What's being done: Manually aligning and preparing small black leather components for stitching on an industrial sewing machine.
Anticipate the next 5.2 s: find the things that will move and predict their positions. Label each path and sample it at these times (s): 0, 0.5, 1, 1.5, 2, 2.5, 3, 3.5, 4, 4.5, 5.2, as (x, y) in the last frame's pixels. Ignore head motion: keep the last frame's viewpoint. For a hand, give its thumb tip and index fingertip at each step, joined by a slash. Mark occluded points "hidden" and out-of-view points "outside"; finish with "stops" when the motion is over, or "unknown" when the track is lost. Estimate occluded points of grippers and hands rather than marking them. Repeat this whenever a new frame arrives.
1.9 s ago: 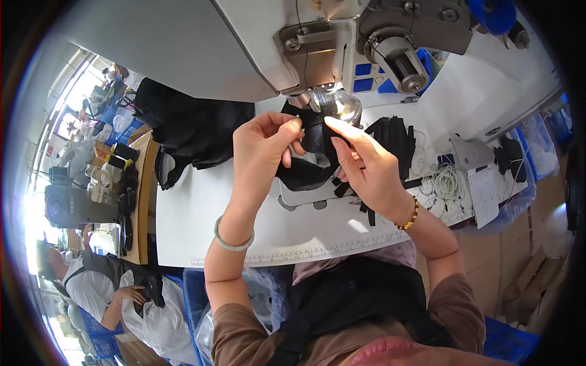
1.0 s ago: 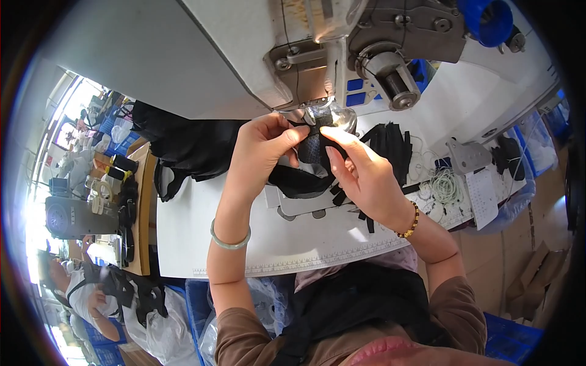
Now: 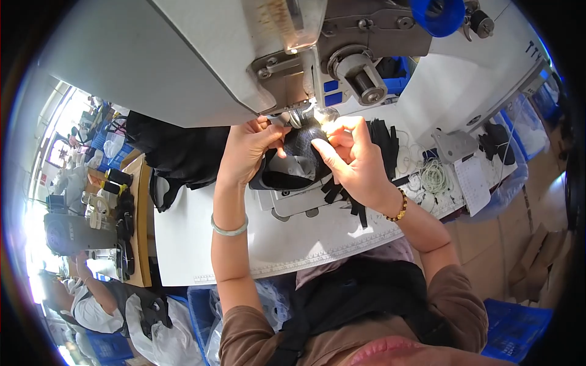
black leather shoe upper: (298, 157) (299, 162) (303, 165) (252, 213) (237, 210) (250, 208) (248, 217) (125, 218) (162, 188) stops
black leather shoe upper: hidden hidden hidden hidden hidden hidden hidden hidden hidden (168, 107) (150, 108)
short black fabric strip: hidden hidden hidden hidden (247, 212) (261, 230) hidden hidden hidden hidden hidden
left hand: (284, 127)/(287, 124) (283, 126)/(285, 129) (282, 125)/(285, 127) (237, 221)/(237, 202) (252, 228)/(261, 222) (258, 232)/(258, 222) (225, 263)/(234, 244) (116, 237)/(110, 221) (127, 177)/(126, 174) (174, 109)/(166, 107) (124, 99)/(122, 98)
right hand: (318, 150)/(334, 133) (324, 153)/(340, 142) (331, 149)/(342, 131) (261, 213)/(255, 200) (250, 218)/(252, 204) (290, 244)/(261, 248) (278, 260)/(259, 257) (288, 258)/(269, 257) (288, 243)/(273, 242) (286, 246)/(273, 244) (280, 242)/(272, 241)

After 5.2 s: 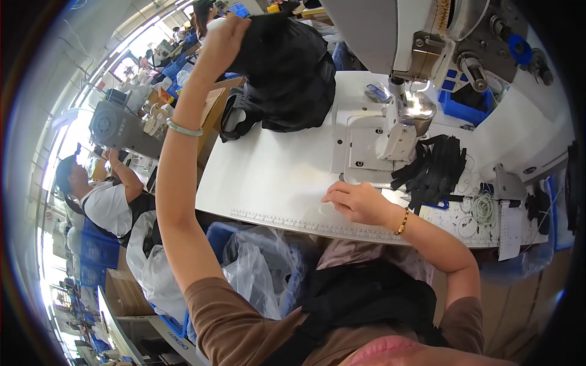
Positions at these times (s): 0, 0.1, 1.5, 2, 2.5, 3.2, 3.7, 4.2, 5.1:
black leather shoe upper: (266, 41) (240, 38) (383, 120) stops
short black fabric strip: hidden hidden hidden (467, 160) (453, 163) (434, 153) (427, 174) (420, 175) (414, 172)
left hand: (246, 22)/(241, 23) (212, 22)/(209, 21) (369, 107)/(368, 110) (378, 165)/(380, 160) (440, 177)/(447, 183) (419, 167)/(434, 159) (423, 182)/(431, 169) (415, 175)/(421, 167) (402, 170)/(402, 173)
right hand: (336, 206)/(329, 202) (333, 206)/(326, 203) (435, 148)/(432, 145) (470, 147)/(474, 150) (463, 152)/(455, 155) (439, 174)/(433, 175) (433, 182)/(435, 178) (426, 179)/(435, 169) (418, 186)/(419, 169)

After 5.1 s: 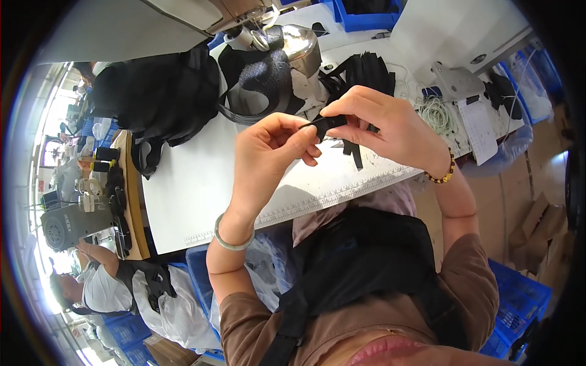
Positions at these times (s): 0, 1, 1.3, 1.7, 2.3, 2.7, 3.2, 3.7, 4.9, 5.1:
black leather shoe upper: (258, 82) (274, 102) (275, 102) (275, 100) (275, 101) (280, 99) (281, 103) (283, 102) (220, 185) (222, 184)
short black fabric strip: (325, 124) (270, 67) (273, 67) (274, 66) (275, 63) hidden hidden hidden (241, 193) (243, 194)
left hand: (309, 129)/(312, 131) (255, 71)/(256, 78) (259, 70)/(258, 79) (262, 64)/(263, 73) (262, 62)/(266, 65) (258, 58)/(265, 59) (254, 58)/(260, 61) (253, 59)/(260, 62) (213, 182)/(202, 156) (215, 184)/(203, 159)
right hand: (337, 138)/(328, 117) (308, 88)/(290, 64) (312, 84)/(285, 65) (310, 86)/(286, 63) (303, 73)/(289, 53) (312, 74)/(323, 63) (320, 69)/(333, 64) (329, 65)/(341, 57) (268, 189)/(249, 200) (269, 189)/(243, 204)

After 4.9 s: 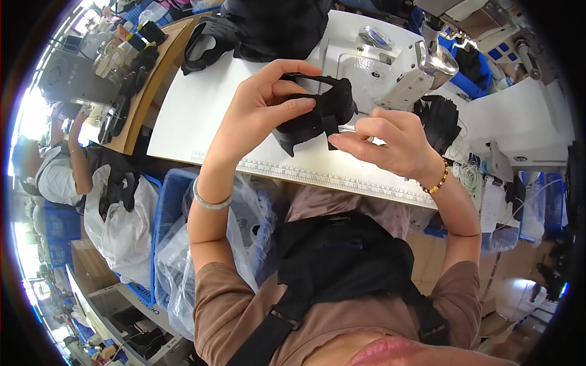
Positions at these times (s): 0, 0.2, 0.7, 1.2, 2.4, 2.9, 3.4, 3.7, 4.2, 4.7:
black leather shoe upper: (316, 110) (318, 110) (272, 136) (197, 37) hidden (217, 51) stops
black leather shoe upper: hidden hidden hidden hidden outside (394, 63) (400, 62) (391, 57) (384, 61) (384, 61)
left hand: (309, 102)/(314, 74) (310, 106)/(312, 77) (210, 123)/(244, 136) (157, 47)/(159, 38) outside/(184, 5) (395, 31)/(387, 31) (385, 22)/(381, 26) (366, 77)/(369, 70) (362, 98)/(377, 97) (417, 147)/(442, 139)
right hand: (353, 144)/(342, 140) (354, 144)/(336, 140) (268, 210)/(262, 207) (203, 102)/(201, 98) (360, 129)/(363, 77) (421, 79)/(418, 84) (421, 96)/(417, 93) (455, 146)/(458, 144) (441, 145)/(444, 147) (445, 157)/(443, 159)

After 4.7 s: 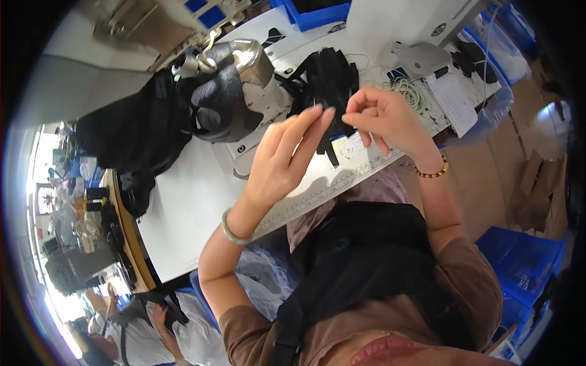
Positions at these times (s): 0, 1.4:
short black fabric strip: (341, 121) (292, 125)
left hand: (313, 138)/(322, 114) (283, 130)/(283, 126)
right hand: (351, 118)/(354, 118) (309, 124)/(309, 107)

